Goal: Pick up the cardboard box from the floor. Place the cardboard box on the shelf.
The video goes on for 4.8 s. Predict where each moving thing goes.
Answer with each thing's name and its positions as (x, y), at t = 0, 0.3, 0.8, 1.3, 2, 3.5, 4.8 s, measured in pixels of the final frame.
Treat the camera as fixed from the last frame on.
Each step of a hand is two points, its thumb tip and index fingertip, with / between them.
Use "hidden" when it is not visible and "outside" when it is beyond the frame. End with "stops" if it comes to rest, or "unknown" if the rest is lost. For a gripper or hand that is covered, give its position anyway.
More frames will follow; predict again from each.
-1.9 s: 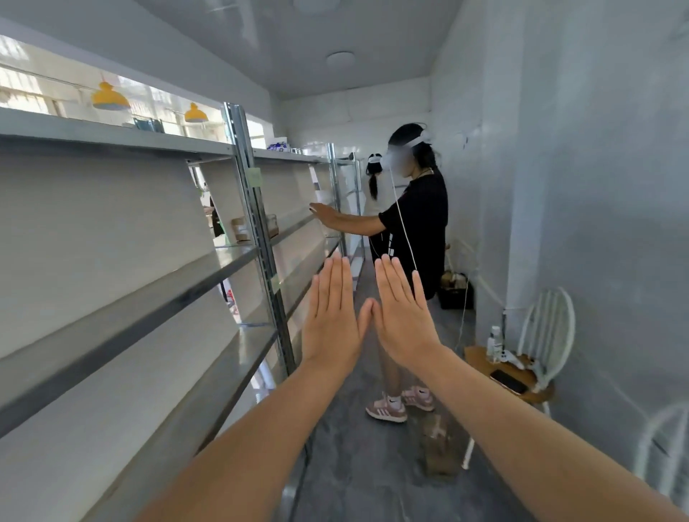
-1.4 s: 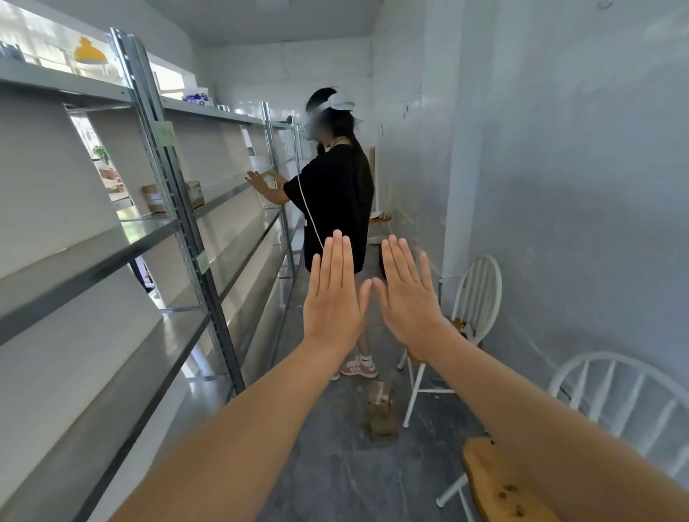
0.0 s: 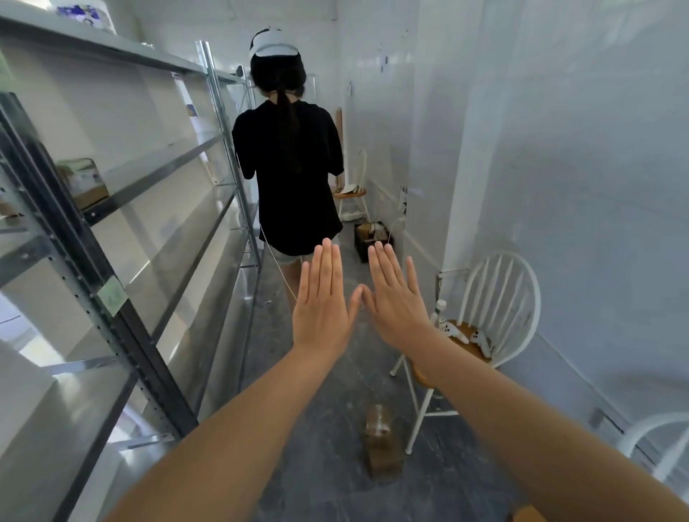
taped cardboard box with green note: (377, 422) (377, 422) (377, 422) (377, 422) (377, 422) (379, 420) (317, 339)
left hand: (357, 286)/(328, 249) (374, 255)/(350, 223) (388, 243)/(366, 216) (367, 238)/(349, 216) (349, 266)/(336, 253) (361, 406)/(370, 423) (304, 343)/(301, 337)
right hand: (365, 283)/(374, 248) (382, 252)/(386, 224) (394, 243)/(396, 221) (372, 239)/(376, 220) (353, 268)/(359, 256) (389, 410)/(391, 417) (323, 321)/(323, 338)

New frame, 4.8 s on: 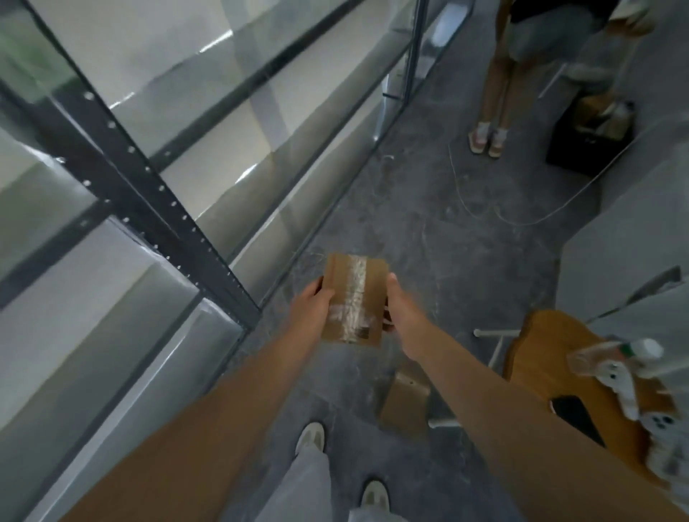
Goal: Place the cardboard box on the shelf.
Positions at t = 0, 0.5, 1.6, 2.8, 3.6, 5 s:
taped cardboard box with green note: (355, 299) (138, 312) hidden hidden hidden hidden
left hand: (332, 293)/(336, 277) (103, 311)/(97, 281) unknown
right hand: (387, 272)/(378, 291) (209, 243)/(190, 258) unknown

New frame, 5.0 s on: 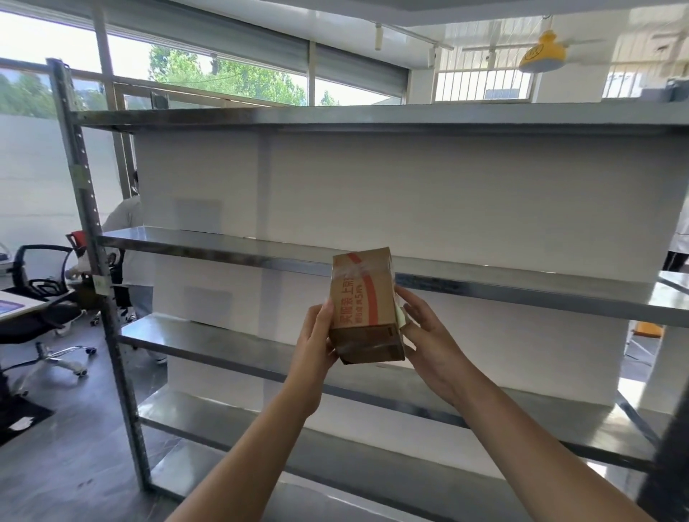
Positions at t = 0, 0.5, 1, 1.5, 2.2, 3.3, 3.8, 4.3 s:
taped cardboard box with green note: (365, 306) (367, 301) (366, 314) (373, 302) (364, 297) (228, 317) (90, 318) (11, 333)
left hand: (332, 302)/(343, 307) (324, 314)/(336, 306) (322, 322)/(336, 313) (357, 345)/(332, 302) (310, 311)/(315, 302) (177, 335)/(183, 333) (25, 345)/(34, 344) outside
right hand: (387, 317)/(391, 288) (385, 313)/(403, 287) (373, 315)/(403, 267) (398, 288)/(414, 274) (408, 292)/(400, 282) (273, 301)/(256, 290) (148, 298)/(127, 286) (78, 311)/(57, 301)

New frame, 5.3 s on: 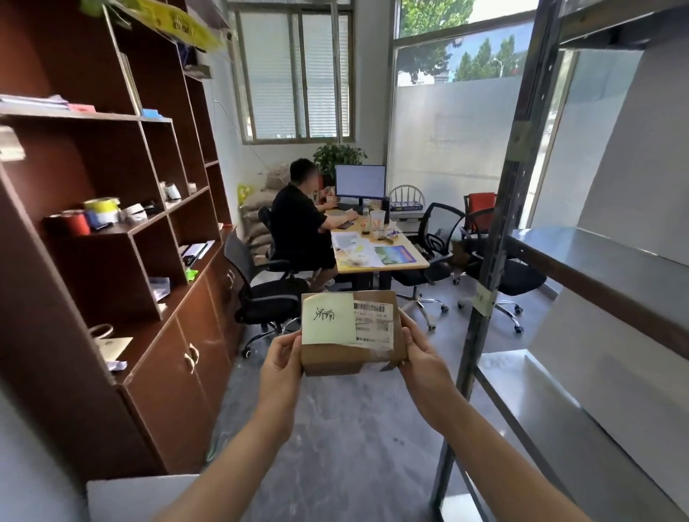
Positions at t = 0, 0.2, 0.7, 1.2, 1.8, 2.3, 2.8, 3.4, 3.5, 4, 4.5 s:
taped cardboard box with green note: (351, 332) (338, 319) (303, 281) (317, 282) (355, 262) (393, 273) (422, 291) (443, 326) (449, 332) (462, 338) (475, 362)
left hand: (302, 338)/(307, 335) (294, 327)/(299, 324) (265, 281)/(269, 279) (285, 280)/(288, 279) (328, 260)/(330, 256) (369, 268)/(372, 266) (399, 282)/(403, 280) (423, 310)/(429, 307) (429, 313)/(436, 311) (443, 313)/(450, 313) (452, 333)/(463, 333)
right hand: (405, 332)/(392, 311) (387, 316)/(374, 297) (335, 279)/(328, 267) (341, 280)/(337, 269) (380, 259)/(375, 253) (414, 263)/(412, 262) (437, 285)/(436, 283) (449, 322)/(455, 320) (454, 330)/(461, 326) (463, 333)/(476, 337) (483, 362)/(488, 358)

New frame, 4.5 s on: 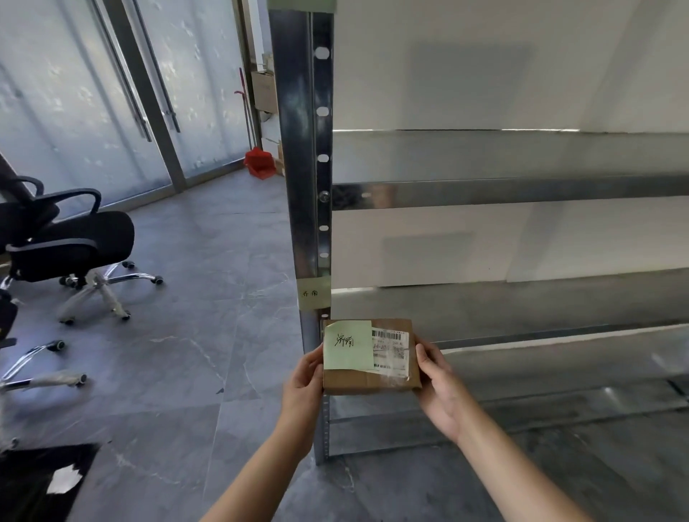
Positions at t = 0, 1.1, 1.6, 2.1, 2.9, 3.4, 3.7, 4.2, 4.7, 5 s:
taped cardboard box with green note: (370, 355) (396, 308) (392, 307) (392, 309) (408, 310) stops
left hand: (324, 365)/(330, 349) (365, 328)/(366, 306) (360, 332)/(365, 307) (356, 325)/(360, 305) (438, 269)/(431, 254) (489, 223)/(479, 193) (523, 178)/(509, 127) outside outside outside
right hand: (416, 348)/(407, 338) (429, 292)/(421, 290) (424, 294)/(418, 291) (429, 292)/(414, 288) (474, 263)/(462, 256) (518, 215)/(494, 207) (602, 172)/(575, 154) outside outside outside

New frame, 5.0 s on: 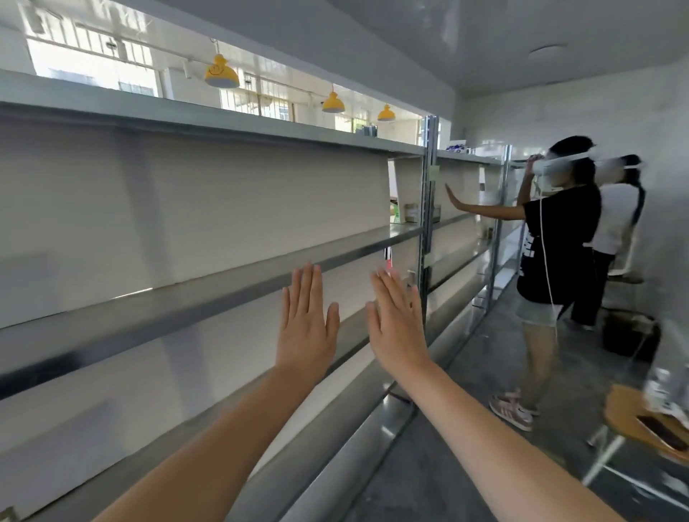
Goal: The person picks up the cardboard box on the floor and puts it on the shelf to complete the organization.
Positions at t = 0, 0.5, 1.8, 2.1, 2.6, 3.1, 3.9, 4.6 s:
left hand: (331, 303)/(313, 267) (482, 300)/(464, 267) (501, 301)/(494, 277) (496, 299)/(489, 277) (506, 297)/(500, 276) (536, 286)/(529, 265) (550, 285)/(543, 268) (532, 274)/(527, 260)
right hand: (373, 300)/(376, 270) (519, 300)/(522, 274) (535, 308)/(547, 292) (528, 305)/(541, 290) (538, 305)/(550, 292) (564, 292)/(572, 278) (571, 292)/(577, 281) (550, 279)/(558, 271)

